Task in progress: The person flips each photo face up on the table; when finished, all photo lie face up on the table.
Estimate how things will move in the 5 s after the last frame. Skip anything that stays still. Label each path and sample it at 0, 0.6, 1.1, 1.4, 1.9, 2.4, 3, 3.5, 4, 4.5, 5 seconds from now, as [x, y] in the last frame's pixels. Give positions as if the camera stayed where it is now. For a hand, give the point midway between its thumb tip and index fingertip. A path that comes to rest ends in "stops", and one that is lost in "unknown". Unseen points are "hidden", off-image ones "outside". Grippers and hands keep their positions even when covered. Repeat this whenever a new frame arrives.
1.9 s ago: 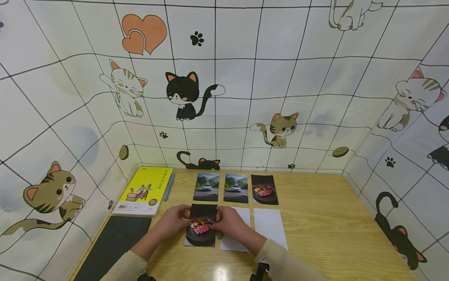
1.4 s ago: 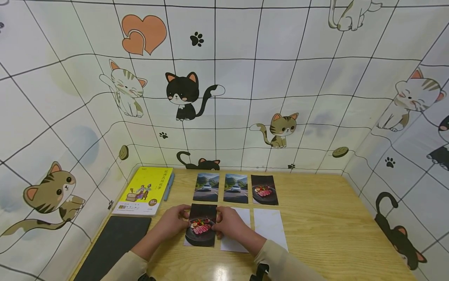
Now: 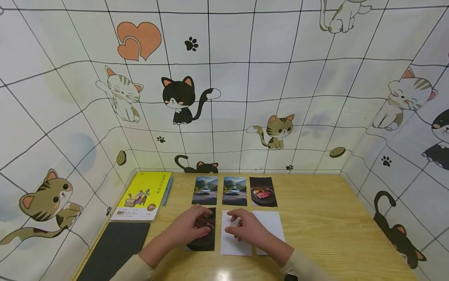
orange autumn leaves photo: [236, 232] [236, 232] [236, 232] [236, 232] [236, 232] [236, 230] [236, 228] [236, 227] [237, 225] [237, 223] [238, 221]
left hand: [213, 221] [235, 236] [238, 237] [238, 238] [239, 239] [239, 241] [237, 246] [237, 243] [238, 242] [238, 237] [238, 232]
right hand: [228, 222] [240, 231] [241, 238] [240, 239] [239, 242] [239, 242] [240, 245] [242, 245] [243, 242] [243, 237] [244, 231]

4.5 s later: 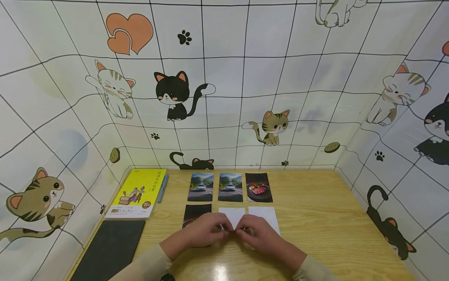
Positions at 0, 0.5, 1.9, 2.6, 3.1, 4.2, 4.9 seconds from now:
orange autumn leaves photo: [233, 219] [234, 218] [234, 213] [235, 209] [235, 208] [232, 207] [230, 217]
left hand: [233, 233] [234, 228] [233, 198] [227, 202] [225, 203] [222, 200] [221, 210]
right hand: [239, 233] [239, 227] [242, 196] [244, 189] [245, 186] [249, 200] [247, 211]

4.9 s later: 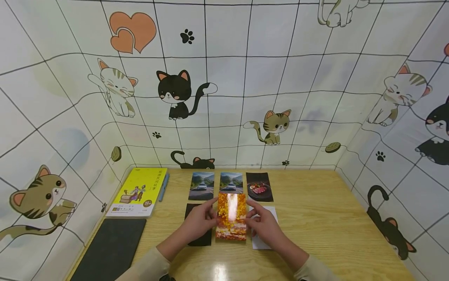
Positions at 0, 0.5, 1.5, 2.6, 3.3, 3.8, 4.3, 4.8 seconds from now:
orange autumn leaves photo: [232, 216] [232, 221] [232, 225] stops
left hand: [222, 209] [222, 213] [224, 221] [224, 222] [224, 222] [224, 223] [227, 219] [249, 218]
right hand: [248, 210] [247, 214] [246, 219] [245, 220] [245, 220] [244, 220] [249, 217] [264, 219]

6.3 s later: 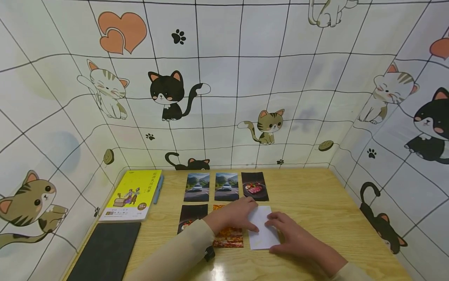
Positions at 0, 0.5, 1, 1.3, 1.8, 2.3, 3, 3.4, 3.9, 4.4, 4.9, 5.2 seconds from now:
orange autumn leaves photo: [263, 227] [263, 227] [263, 225] [263, 225] [263, 223] [262, 222] [263, 218] [263, 215] [262, 216] [263, 218] stops
left hand: [262, 219] [262, 221] [262, 225] [263, 229] [263, 236] [264, 234] [266, 228] [267, 225] [266, 219] [267, 209] [266, 206] [265, 205]
right hand: [268, 238] [268, 239] [269, 238] [269, 238] [269, 237] [272, 237] [274, 230] [274, 225] [271, 218] [271, 209] [270, 205] [270, 202]

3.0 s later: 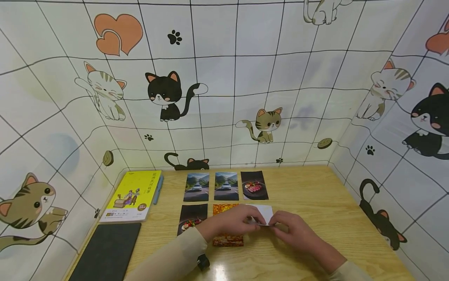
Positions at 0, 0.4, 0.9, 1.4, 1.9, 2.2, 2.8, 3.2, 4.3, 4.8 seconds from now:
orange autumn leaves photo: [262, 217] [262, 214] [261, 215] [262, 216] [262, 218] [263, 218] [261, 216] [260, 211] [252, 203] [250, 202]
left hand: [266, 227] [266, 224] [265, 217] [266, 208] [265, 204] [264, 203] [261, 208] [260, 216] [243, 196] [242, 185]
right hand: [273, 228] [273, 223] [270, 217] [270, 207] [269, 203] [268, 201] [267, 196] [268, 192] [276, 198] [267, 212]

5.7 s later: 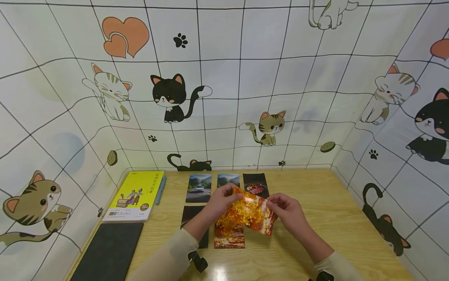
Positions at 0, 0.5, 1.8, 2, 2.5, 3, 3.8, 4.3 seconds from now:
orange autumn leaves photo: [251, 211] [253, 202] [251, 206] [253, 204] [259, 207] [263, 218] [266, 224] [266, 226]
left hand: [245, 195] [246, 196] [246, 193] [245, 193] [247, 195] [252, 207] [256, 225] [256, 226]
right hand: [270, 203] [273, 202] [266, 194] [267, 193] [273, 195] [276, 205] [277, 213] [276, 215]

